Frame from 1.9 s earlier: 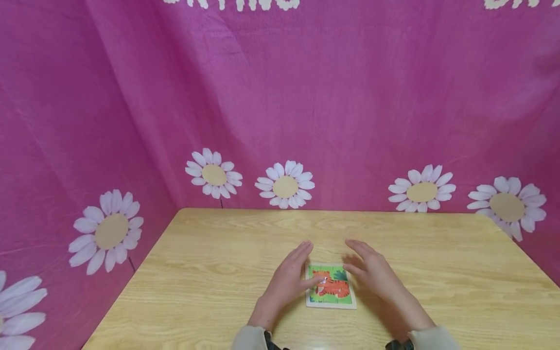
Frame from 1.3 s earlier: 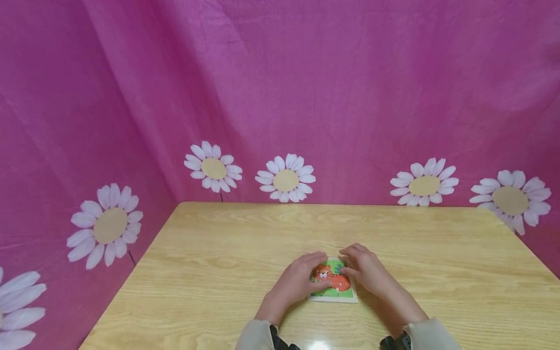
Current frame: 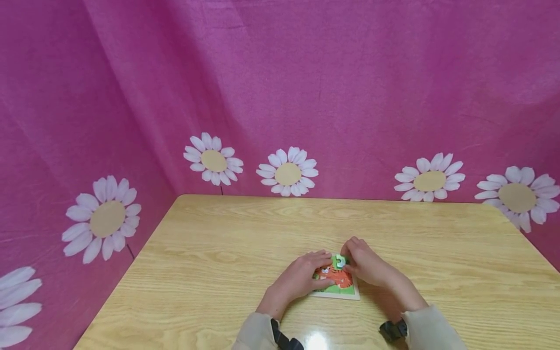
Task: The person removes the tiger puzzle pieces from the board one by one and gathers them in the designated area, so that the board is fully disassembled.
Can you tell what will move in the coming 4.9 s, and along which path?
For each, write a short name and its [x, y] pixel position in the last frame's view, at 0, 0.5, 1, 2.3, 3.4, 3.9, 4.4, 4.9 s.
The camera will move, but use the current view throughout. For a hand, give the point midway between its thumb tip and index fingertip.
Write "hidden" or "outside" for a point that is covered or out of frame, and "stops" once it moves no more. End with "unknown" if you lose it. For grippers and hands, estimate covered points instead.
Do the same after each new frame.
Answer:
green corner puzzle piece with dark leaves: [339, 262] [340, 262] [341, 261] [350, 261] [365, 262] [373, 262] stops
right hand: [343, 258] [343, 256] [345, 253] [353, 252] [369, 253] [375, 253] stops

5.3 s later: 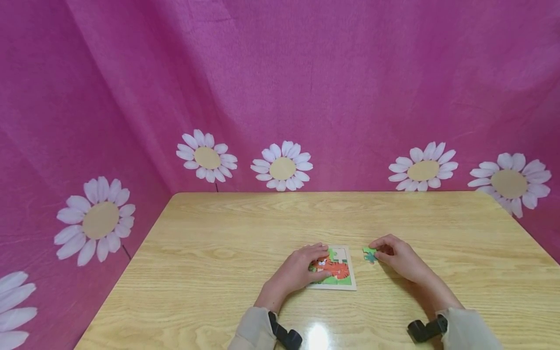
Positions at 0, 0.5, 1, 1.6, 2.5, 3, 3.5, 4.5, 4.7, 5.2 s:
orange puzzle piece with tiger's back: [342, 267] [342, 267] [342, 267] [342, 267] [341, 267] [340, 267] [341, 266] [342, 264] [344, 264] [351, 260]
right hand: [372, 247] [371, 246] [356, 249] [342, 256] [340, 258] [340, 258] [343, 257] [344, 255] [346, 254] [353, 251]

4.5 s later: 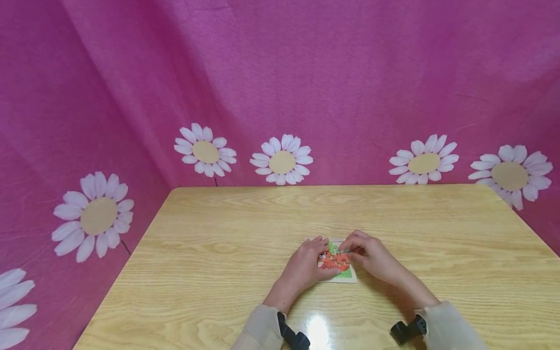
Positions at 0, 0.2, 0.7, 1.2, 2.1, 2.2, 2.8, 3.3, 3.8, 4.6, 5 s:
orange puzzle piece with tiger's back: [342, 259] [344, 258] [352, 254] [359, 252] [375, 249] [376, 250] [388, 247] stops
right hand: [345, 249] [347, 248] [354, 246] [361, 244] [377, 242] [378, 241] [390, 239] [393, 239] [392, 240] [390, 240] [382, 240]

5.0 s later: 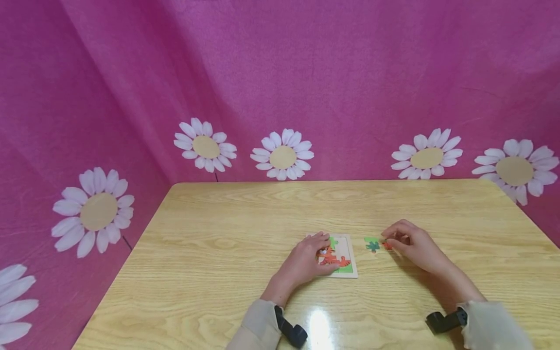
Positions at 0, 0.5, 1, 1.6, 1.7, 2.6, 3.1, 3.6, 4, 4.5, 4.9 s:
orange and green corner puzzle piece with tiger's hind legs: [346, 265] [346, 265] [344, 266] [344, 266] [344, 265] [345, 265] [351, 262] [361, 259] [371, 256] [383, 254] [392, 252]
right hand: [383, 236] [355, 250] [344, 259] [346, 260] [346, 259] [346, 254] [353, 251] [363, 248] [373, 247] [385, 245] [394, 244]

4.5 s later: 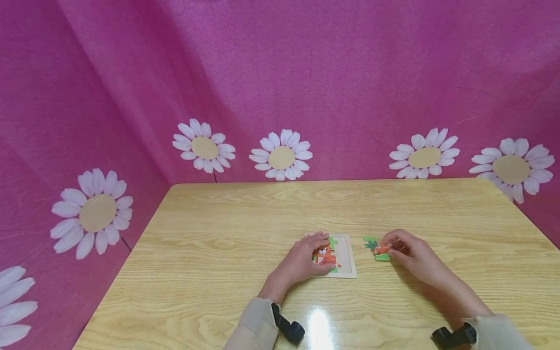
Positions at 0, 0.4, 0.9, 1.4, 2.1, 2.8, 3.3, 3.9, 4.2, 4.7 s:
orange and green corner puzzle piece with tiger's hind legs: [382, 253] [390, 251] [400, 249] [407, 248] [414, 247] stops
right hand: [383, 244] [392, 243] [403, 240] [409, 239] [414, 237] [412, 235] [410, 235] [402, 234] [384, 236] [353, 238]

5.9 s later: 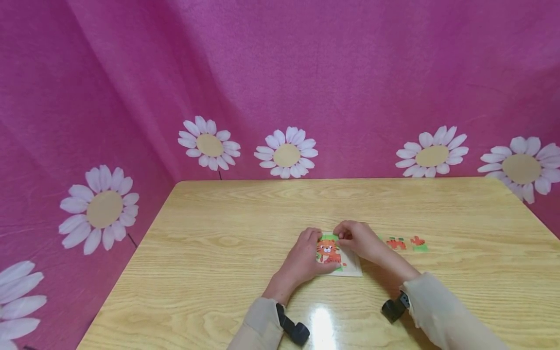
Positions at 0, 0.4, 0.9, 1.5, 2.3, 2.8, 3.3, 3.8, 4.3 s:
green edge puzzle piece with tiger's ear: [331, 240] [330, 239] [330, 239] [330, 239] [337, 241] [347, 245] [356, 250] [364, 255] [373, 258]
right hand: [336, 235] [337, 236] [337, 235] [338, 233] [345, 234] [354, 239] [362, 242] [370, 246] [378, 251]

